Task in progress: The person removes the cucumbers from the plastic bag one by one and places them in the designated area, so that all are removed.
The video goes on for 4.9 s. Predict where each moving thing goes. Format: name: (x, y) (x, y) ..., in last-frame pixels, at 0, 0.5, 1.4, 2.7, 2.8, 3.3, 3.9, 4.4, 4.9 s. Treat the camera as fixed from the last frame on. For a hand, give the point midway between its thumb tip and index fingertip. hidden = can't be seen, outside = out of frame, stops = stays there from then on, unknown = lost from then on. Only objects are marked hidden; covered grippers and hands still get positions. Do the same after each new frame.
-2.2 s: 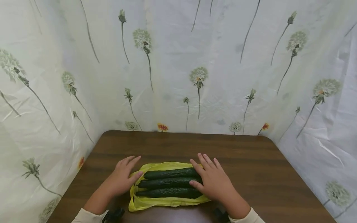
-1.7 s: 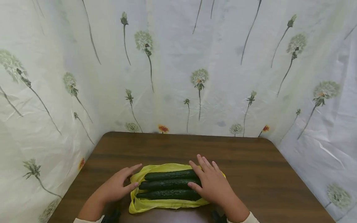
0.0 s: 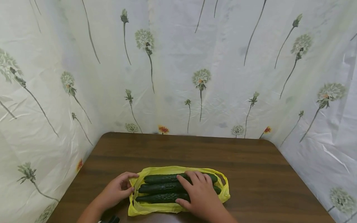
dark green cucumber: (177, 187) (177, 187) (177, 187) (178, 187) (178, 187) (177, 188) (178, 185) (179, 179) (185, 177)
right hand: (183, 185) (181, 188) (182, 188) (183, 186) (183, 186) (183, 187) (184, 183) (185, 179) (190, 176)

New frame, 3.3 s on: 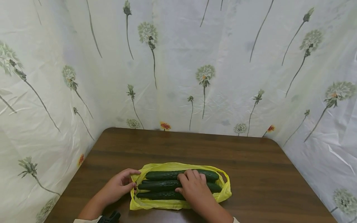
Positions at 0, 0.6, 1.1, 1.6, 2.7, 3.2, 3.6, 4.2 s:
dark green cucumber: (178, 185) (179, 182) (181, 177) (187, 175) (209, 161) (223, 159) (232, 160) (246, 163)
right hand: (184, 184) (185, 181) (186, 176) (192, 173) (211, 160) (223, 158) (231, 160) (244, 163)

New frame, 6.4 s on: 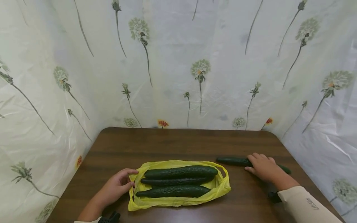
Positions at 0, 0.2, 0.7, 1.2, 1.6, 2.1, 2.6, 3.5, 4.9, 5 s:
right hand: (250, 162) (249, 161) (245, 157) (234, 152) (225, 153) (213, 161) (203, 167) (187, 170) (185, 173) (185, 173)

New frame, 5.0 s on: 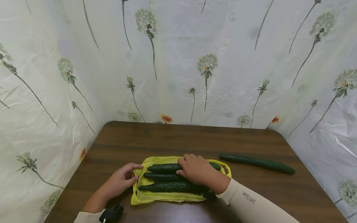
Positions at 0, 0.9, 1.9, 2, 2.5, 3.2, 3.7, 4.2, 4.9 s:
dark green cucumber: (184, 168) (184, 168) (190, 169) (191, 169) (196, 165) (218, 164) (231, 165) (245, 166) (258, 170)
right hand: (187, 169) (187, 169) (195, 171) (196, 171) (203, 166) (216, 165) (228, 166) (240, 165) (252, 169)

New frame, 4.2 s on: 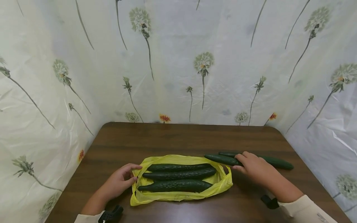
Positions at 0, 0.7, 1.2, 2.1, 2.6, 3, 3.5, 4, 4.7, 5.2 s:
dark green cucumber: (243, 163) (257, 167) (265, 167) (263, 166) stops
right hand: (238, 163) (251, 166) (257, 166) (258, 166) (257, 164) (257, 162) (249, 157) (236, 152) (214, 153) (198, 161)

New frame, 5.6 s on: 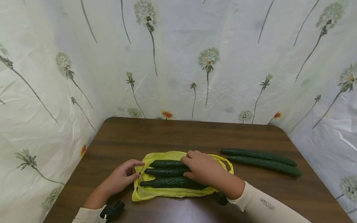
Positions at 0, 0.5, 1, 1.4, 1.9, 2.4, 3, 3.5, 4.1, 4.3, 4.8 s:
right hand: (191, 169) (182, 175) (182, 177) (179, 182) (178, 186) (177, 188) (177, 189) (175, 187) (177, 182) (177, 181) (175, 178)

